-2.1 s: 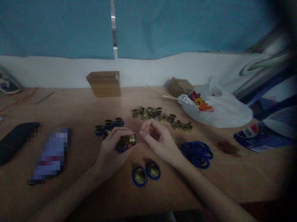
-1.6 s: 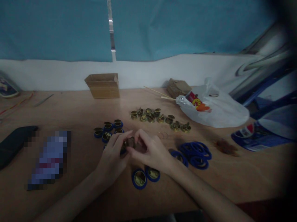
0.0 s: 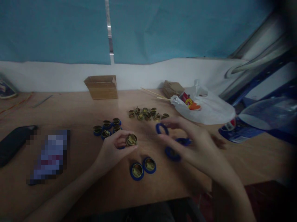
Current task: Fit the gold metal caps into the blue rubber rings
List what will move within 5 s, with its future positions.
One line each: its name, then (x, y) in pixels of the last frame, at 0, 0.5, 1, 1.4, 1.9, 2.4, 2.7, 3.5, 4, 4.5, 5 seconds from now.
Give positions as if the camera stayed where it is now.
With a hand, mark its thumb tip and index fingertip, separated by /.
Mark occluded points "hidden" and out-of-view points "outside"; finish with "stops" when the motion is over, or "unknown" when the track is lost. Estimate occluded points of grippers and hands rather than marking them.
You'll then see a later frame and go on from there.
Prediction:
gold metal cap: (131, 140) (128, 136) (129, 134) (128, 133) (129, 134) (129, 136) (129, 136) (131, 132) (131, 133) (130, 132) (129, 130)
blue rubber ring: (162, 130) (130, 136) (130, 134) (129, 134) (130, 135) (130, 137) (130, 137) (131, 132) (131, 133) (130, 132) (129, 130)
left hand: (137, 147)/(133, 135) (132, 142)/(127, 126) (131, 138)/(133, 130) (132, 138)/(134, 133) (130, 139)/(134, 134) (132, 141)/(134, 136) (133, 140)/(134, 137) (128, 131)/(134, 130) (129, 131)/(134, 131) (128, 131)/(132, 132) (130, 135)/(129, 125)
right hand: (163, 135)/(161, 124) (131, 140)/(125, 135) (129, 141)/(124, 132) (130, 139)/(124, 131) (129, 140)/(126, 132) (129, 142)/(126, 135) (128, 142)/(126, 136) (128, 139)/(128, 123) (135, 129)/(131, 128) (135, 130)/(131, 129) (133, 134)/(131, 125)

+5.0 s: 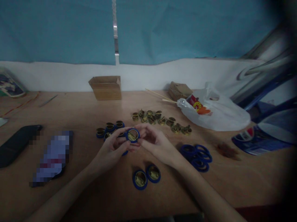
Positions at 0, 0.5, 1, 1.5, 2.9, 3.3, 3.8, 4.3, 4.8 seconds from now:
gold metal cap: (133, 135) (133, 139) (133, 138) (129, 136) (137, 153) stops
blue rubber ring: (133, 135) (133, 138) (133, 133) (129, 138) (137, 155) stops
left hand: (133, 140)/(133, 129) (130, 135)/(133, 131) (129, 132)/(130, 128) (132, 143)/(128, 130) (139, 157)/(141, 148) stops
right hand: (137, 140)/(135, 130) (139, 135)/(134, 134) (138, 134)/(134, 131) (150, 125)/(147, 125) (150, 136)/(147, 135) (141, 136)/(150, 137) (141, 136)/(149, 135) (141, 137)/(148, 135) (142, 137)/(144, 131)

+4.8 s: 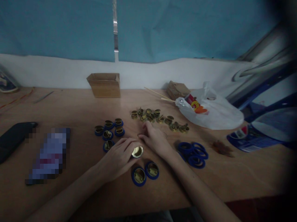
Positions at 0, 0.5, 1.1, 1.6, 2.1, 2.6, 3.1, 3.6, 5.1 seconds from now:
gold metal cap: (137, 151) (137, 150) (133, 142) (135, 147) (135, 145) (133, 142) (131, 141) (127, 141) (127, 140)
blue rubber ring: (137, 154) (136, 152) (133, 144) (135, 148) (135, 147) (133, 144) (131, 142) (127, 142) (128, 141)
left hand: (139, 156)/(142, 147) (138, 154)/(141, 146) (137, 148)/(135, 132) (139, 152)/(141, 144) (138, 150)/(142, 141) (136, 147)/(140, 139) (134, 146)/(135, 132) (132, 144)/(131, 133) (130, 142)/(131, 137)
right hand: (141, 135)/(143, 129) (140, 135)/(137, 132) (141, 132)/(141, 125) (140, 129)/(142, 125) (139, 128)/(143, 127) (138, 133)/(135, 135) (141, 128)/(139, 130) (138, 130)/(141, 136) (147, 119)/(148, 127)

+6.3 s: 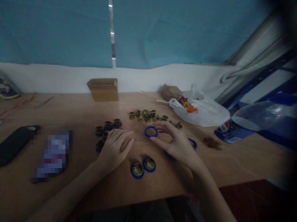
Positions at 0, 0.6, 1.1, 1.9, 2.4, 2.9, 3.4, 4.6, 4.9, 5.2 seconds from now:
blue rubber ring: (151, 132) (152, 109) (155, 111) (130, 123) (130, 125) (128, 132) stops
gold metal cap: hidden hidden hidden (130, 123) (130, 125) (128, 132) stops
left hand: (130, 139)/(134, 134) (126, 136)/(130, 135) (146, 117)/(143, 114) (134, 128)/(132, 118) (128, 127)/(129, 119) (127, 135)/(128, 124) stops
right hand: (152, 136)/(153, 125) (152, 112)/(152, 105) (154, 113)/(155, 106) (133, 128)/(132, 116) (131, 131)/(131, 119) (134, 129)/(133, 121) (133, 132)/(134, 122) (130, 133)/(132, 124) (131, 131)/(132, 124) (132, 130)/(132, 123)

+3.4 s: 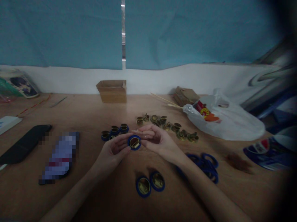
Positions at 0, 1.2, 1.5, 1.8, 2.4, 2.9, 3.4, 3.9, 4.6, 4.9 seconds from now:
blue rubber ring: (135, 143) (134, 144) (134, 143) (134, 143) (134, 142) (134, 143) (133, 139) (132, 140) (127, 141) (129, 142)
gold metal cap: (135, 143) (135, 144) (135, 144) (134, 143) (133, 142) (134, 144) (135, 144) (133, 143) (129, 140) (131, 142)
left hand: (133, 147)/(135, 133) (131, 148)/(132, 136) (131, 148)/(132, 135) (132, 147)/(133, 134) (131, 145)/(132, 133) (129, 142)/(130, 130) (131, 140)/(131, 130) (130, 140)/(132, 134) (132, 148)/(128, 132) (134, 149)/(130, 133)
right hand: (141, 144)/(141, 132) (137, 145)/(139, 133) (138, 143)/(139, 133) (139, 142)/(139, 132) (137, 146)/(137, 132) (138, 142)/(136, 135) (139, 140)/(139, 134) (140, 141)/(138, 136) (140, 138)/(136, 139) (141, 134)/(139, 143)

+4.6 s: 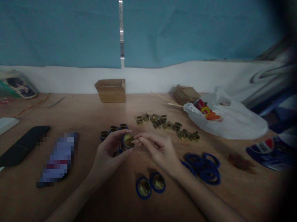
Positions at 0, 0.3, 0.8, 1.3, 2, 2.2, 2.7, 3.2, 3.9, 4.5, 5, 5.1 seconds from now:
blue rubber ring: (126, 142) (128, 143) (130, 145) (131, 146) (127, 147) (127, 148) hidden hidden (129, 147) (132, 149) (134, 160) (134, 159)
gold metal cap: (129, 141) (130, 142) (131, 145) (133, 146) (130, 147) (129, 147) (127, 149) (127, 150) (131, 146) (134, 149) (132, 157) hidden
left hand: (132, 149)/(127, 132) (133, 150)/(129, 133) (134, 153)/(130, 136) (134, 154)/(131, 137) (129, 151)/(132, 136) (127, 151)/(133, 137) (125, 150)/(131, 142) (127, 149)/(132, 142) (131, 151)/(129, 138) (132, 154)/(131, 139) (129, 171)/(142, 162) (131, 170)/(140, 164)
right hand: (140, 138)/(135, 140) (141, 135)/(138, 143) (138, 140)/(138, 144) (137, 146)/(139, 145) (131, 154)/(136, 152) (132, 153)/(136, 153) (132, 154)/(132, 158) (134, 153)/(133, 158) (130, 147)/(135, 148) (132, 144)/(135, 142) (150, 124)/(151, 128) (154, 122)/(155, 126)

